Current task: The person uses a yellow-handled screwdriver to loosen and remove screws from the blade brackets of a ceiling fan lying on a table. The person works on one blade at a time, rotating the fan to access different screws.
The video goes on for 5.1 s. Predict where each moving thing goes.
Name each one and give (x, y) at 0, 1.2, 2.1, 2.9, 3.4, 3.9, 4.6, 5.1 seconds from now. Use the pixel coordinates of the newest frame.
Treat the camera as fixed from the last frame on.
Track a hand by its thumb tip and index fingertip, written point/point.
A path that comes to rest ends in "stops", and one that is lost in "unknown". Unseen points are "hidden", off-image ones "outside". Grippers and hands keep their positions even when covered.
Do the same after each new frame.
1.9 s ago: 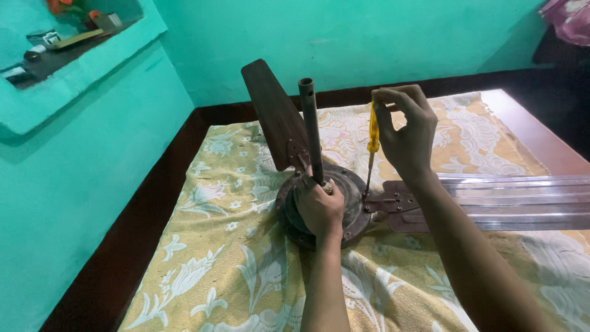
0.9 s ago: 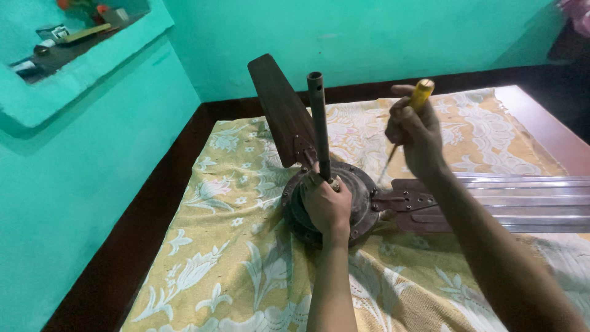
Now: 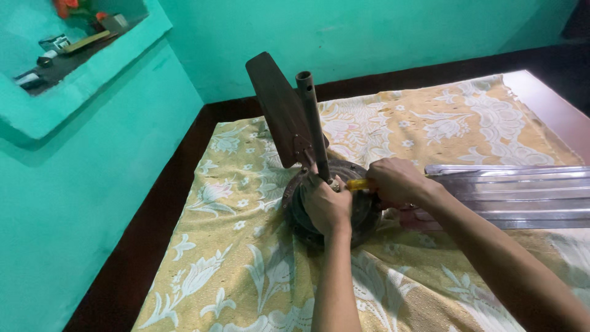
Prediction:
yellow-handled screwdriver: (363, 184) (418, 144) (401, 155) (397, 159) (387, 162) stops
right hand: (378, 192)/(377, 186) (417, 127)/(419, 119) (411, 139)/(407, 127) (406, 141)/(402, 132) (386, 119)/(382, 131) (407, 110)/(398, 129) (402, 112)/(391, 130) (391, 115)/(390, 95)

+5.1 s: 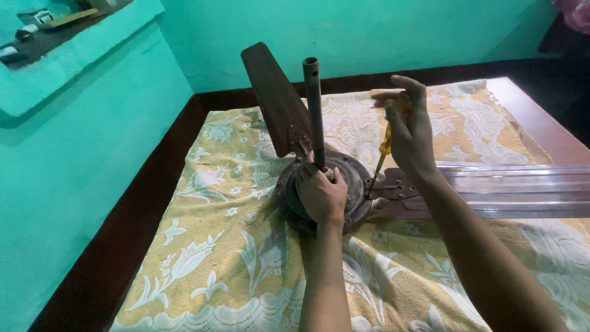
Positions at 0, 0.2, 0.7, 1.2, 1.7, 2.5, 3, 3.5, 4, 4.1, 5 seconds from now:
yellow-handled screwdriver: (386, 146) (389, 148) (404, 149) (377, 175) (355, 149) (393, 157) (394, 159) (399, 152) (356, 166) (348, 177) (383, 153)
left hand: (335, 168)/(310, 152) (335, 167)/(309, 150) (334, 168)/(310, 151) (336, 168)/(311, 153) (334, 169)/(309, 150) (334, 169)/(310, 151) (333, 169)/(309, 151) (334, 168)/(312, 152) (336, 169)/(311, 150) (333, 172)/(309, 155) (388, 166)/(387, 160)
right hand: (390, 103)/(391, 84) (398, 100)/(394, 84) (438, 109)/(435, 110) (387, 115)/(386, 109) (348, 104)/(354, 118) (419, 109)/(413, 124) (420, 113)/(414, 134) (422, 102)/(415, 105) (341, 121)/(344, 144) (317, 144)/(330, 164) (391, 103)/(384, 117)

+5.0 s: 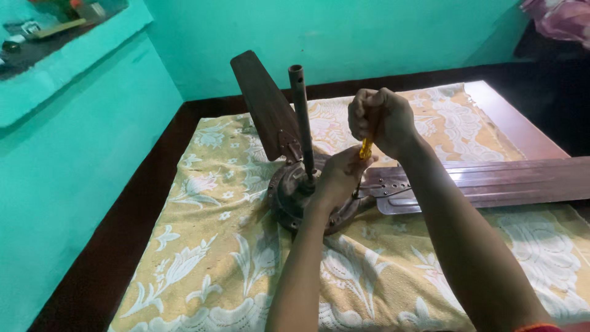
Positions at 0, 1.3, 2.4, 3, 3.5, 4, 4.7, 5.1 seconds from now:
yellow-handled screwdriver: (366, 148) (356, 143) (372, 109) (357, 146) (355, 148) (357, 142) (356, 135) (357, 132)
left hand: (371, 160)/(371, 154) (369, 146)/(360, 142) (373, 151)/(372, 149) (367, 145)/(368, 139) (361, 145)/(361, 126) (366, 140)/(355, 115) (362, 134)/(358, 120) (367, 129)/(360, 109)
right hand: (372, 99)/(366, 112) (357, 104)/(353, 114) (361, 104)/(375, 95) (348, 118)/(348, 105) (342, 111)/(340, 87) (349, 106)/(355, 92) (356, 106)/(357, 80) (356, 108)/(357, 79)

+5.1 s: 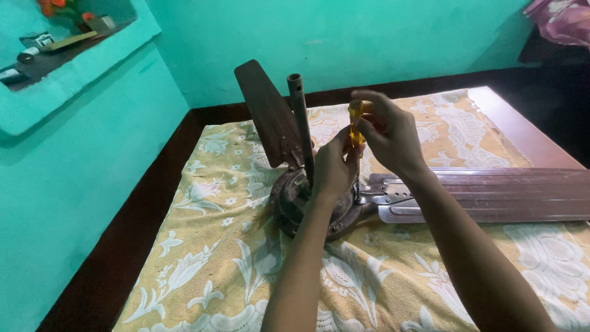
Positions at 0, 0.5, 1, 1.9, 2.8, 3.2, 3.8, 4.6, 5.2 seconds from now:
yellow-handled screwdriver: (356, 144) (357, 144) (357, 146) (359, 145) (358, 147) (355, 143) (337, 139) (339, 153) (344, 190)
left hand: (365, 141)/(359, 121) (362, 141)/(358, 128) (361, 141)/(355, 136) (362, 145)/(355, 132) (360, 142)/(353, 125) (362, 142)/(356, 120) (346, 131)/(340, 136) (351, 147)/(343, 147) (349, 172)/(342, 172)
right hand: (354, 121)/(355, 93) (350, 124)/(349, 93) (343, 130)/(350, 100) (347, 125)/(350, 95) (354, 112)/(348, 93) (352, 112)/(350, 92) (373, 135)/(371, 140) (369, 166)/(367, 165) (371, 192)/(374, 175)

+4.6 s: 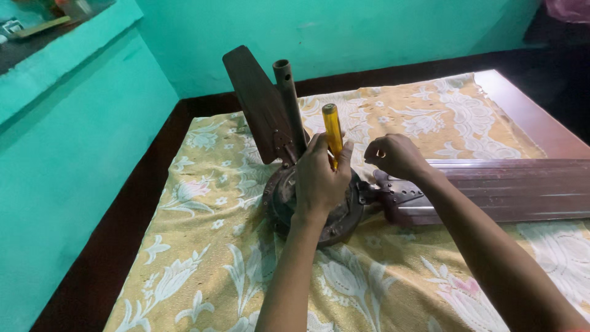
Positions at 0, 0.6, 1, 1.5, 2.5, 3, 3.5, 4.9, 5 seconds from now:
yellow-handled screwdriver: (336, 148) (342, 186) (338, 188) (342, 180) (340, 159) (351, 134) (377, 152) (385, 125) (384, 131)
brown fan blade: (489, 191) (501, 190) (501, 176) (488, 185) (488, 185) (488, 185) (488, 185) hidden hidden
left hand: (349, 141)/(341, 141) (347, 167)/(340, 166) (336, 165)/(337, 170) (332, 163)/(338, 164) (328, 170)/(313, 158) (333, 171)/(292, 158) (337, 186)/(291, 150) (344, 174)/(348, 171) (343, 174)/(347, 172)
right hand: (369, 158)/(367, 156) (372, 186)/(375, 166) (394, 154)/(408, 148) (358, 195)/(350, 169) (348, 166)/(353, 170) (352, 142)/(357, 139) (383, 156)/(389, 162) (390, 112)/(376, 109) (395, 103)/(375, 120)

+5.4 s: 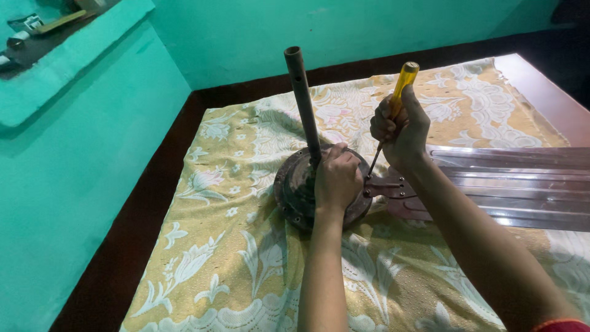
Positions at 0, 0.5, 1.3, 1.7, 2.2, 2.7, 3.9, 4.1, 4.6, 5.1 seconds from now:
yellow-handled screwdriver: (390, 118) (393, 120) (390, 120) (370, 122) (354, 134) (356, 142) (362, 126) (363, 124) (362, 121) (368, 115)
left hand: (355, 167)/(357, 164) (353, 164)/(357, 163) (356, 173)/(368, 152) (371, 167)/(366, 145) (371, 156)/(361, 155) (360, 154)/(360, 135) (374, 127)/(363, 122) (374, 130)/(361, 118) (366, 119)/(355, 121) (371, 119)/(357, 114)
right hand: (413, 85)/(389, 113) (410, 88)/(392, 111) (384, 98)/(383, 106) (354, 117)/(355, 116) (340, 88)/(339, 92) (355, 91)/(346, 106) (358, 95)/(358, 73) (352, 97)/(361, 77) (347, 93)/(362, 79) (350, 95)/(369, 79)

